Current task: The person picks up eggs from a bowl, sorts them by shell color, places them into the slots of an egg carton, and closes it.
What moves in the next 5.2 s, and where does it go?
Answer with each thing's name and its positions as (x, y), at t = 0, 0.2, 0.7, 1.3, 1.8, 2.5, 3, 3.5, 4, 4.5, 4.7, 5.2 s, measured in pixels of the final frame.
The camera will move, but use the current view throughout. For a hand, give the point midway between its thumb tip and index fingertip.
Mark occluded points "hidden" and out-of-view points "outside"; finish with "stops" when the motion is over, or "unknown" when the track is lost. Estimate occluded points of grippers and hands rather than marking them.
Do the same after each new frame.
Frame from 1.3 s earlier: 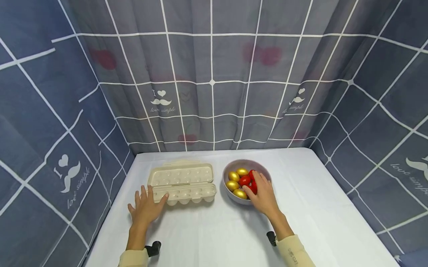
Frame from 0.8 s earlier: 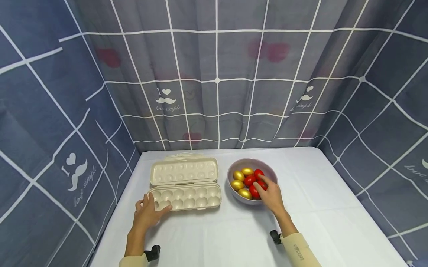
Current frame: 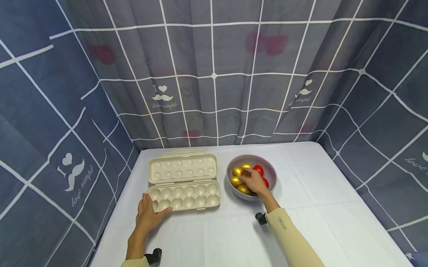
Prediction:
gold egg: (236, 181) (236, 181) (236, 181) (235, 181) (237, 175) (238, 170) (217, 167) (189, 185) (177, 190) stops
right hand: (239, 174) (237, 174) (234, 184) (233, 184) (236, 176) (237, 171) (215, 169) (185, 186) (173, 191) (174, 193) (175, 190) (215, 164)

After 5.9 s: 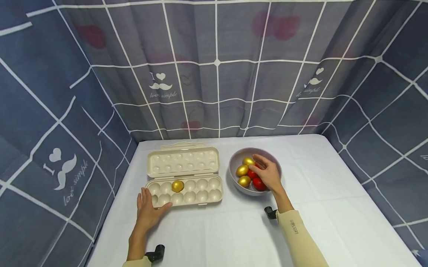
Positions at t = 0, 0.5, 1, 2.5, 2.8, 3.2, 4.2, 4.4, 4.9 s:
gold egg: (244, 181) (244, 181) (242, 181) (244, 169) (245, 165) (222, 172) (189, 184) stops
right hand: (251, 162) (245, 168) (240, 179) (243, 171) (244, 168) (222, 173) (186, 187) stops

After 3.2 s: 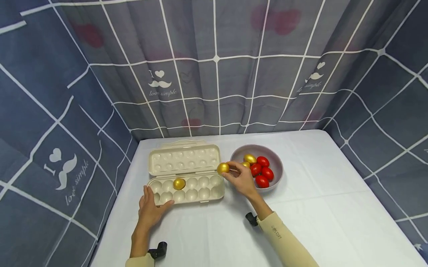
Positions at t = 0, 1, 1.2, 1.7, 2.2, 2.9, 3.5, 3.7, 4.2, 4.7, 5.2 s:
gold egg: (223, 169) (191, 182) stops
right hand: (223, 171) (187, 185) (187, 185) (188, 187) (190, 183) (210, 171) (241, 163) (251, 159) (250, 160) (242, 161) (236, 170)

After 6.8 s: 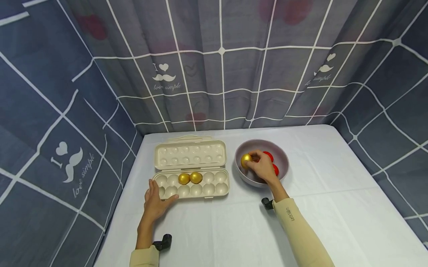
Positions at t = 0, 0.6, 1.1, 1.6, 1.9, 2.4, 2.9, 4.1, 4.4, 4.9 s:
gold egg: (246, 160) (243, 156) (220, 167) (213, 174) (209, 175) stops
right hand: (245, 160) (242, 157) (219, 168) (209, 175) (205, 176) (205, 177) (206, 174) (259, 154) (256, 154) (250, 155)

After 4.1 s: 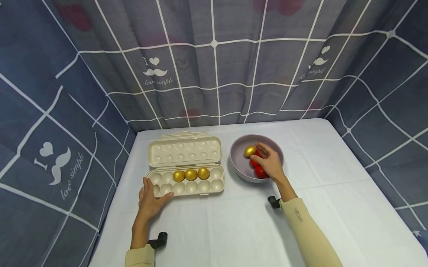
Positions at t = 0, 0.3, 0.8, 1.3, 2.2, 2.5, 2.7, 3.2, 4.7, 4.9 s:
gold egg: (250, 151) (250, 151) (243, 153) (238, 158) (241, 154) (230, 156) (220, 163) (216, 172) stops
right hand: (254, 150) (251, 150) (245, 151) (237, 159) (238, 155) (228, 158) (219, 164) (213, 173) (214, 171) (220, 164)

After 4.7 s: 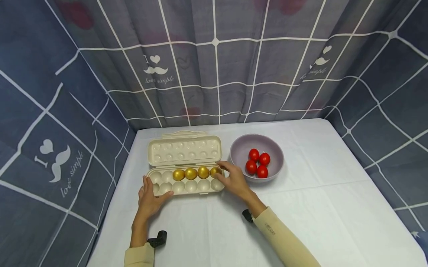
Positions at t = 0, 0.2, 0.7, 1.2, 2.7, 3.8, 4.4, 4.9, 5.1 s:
red egg: (251, 167) (251, 167) (251, 167) (251, 167) (245, 158) (197, 175) (182, 183) (178, 186) (178, 186)
right hand: (214, 170) (220, 163) (248, 159) (249, 161) (242, 158) (193, 176) (175, 186) stops

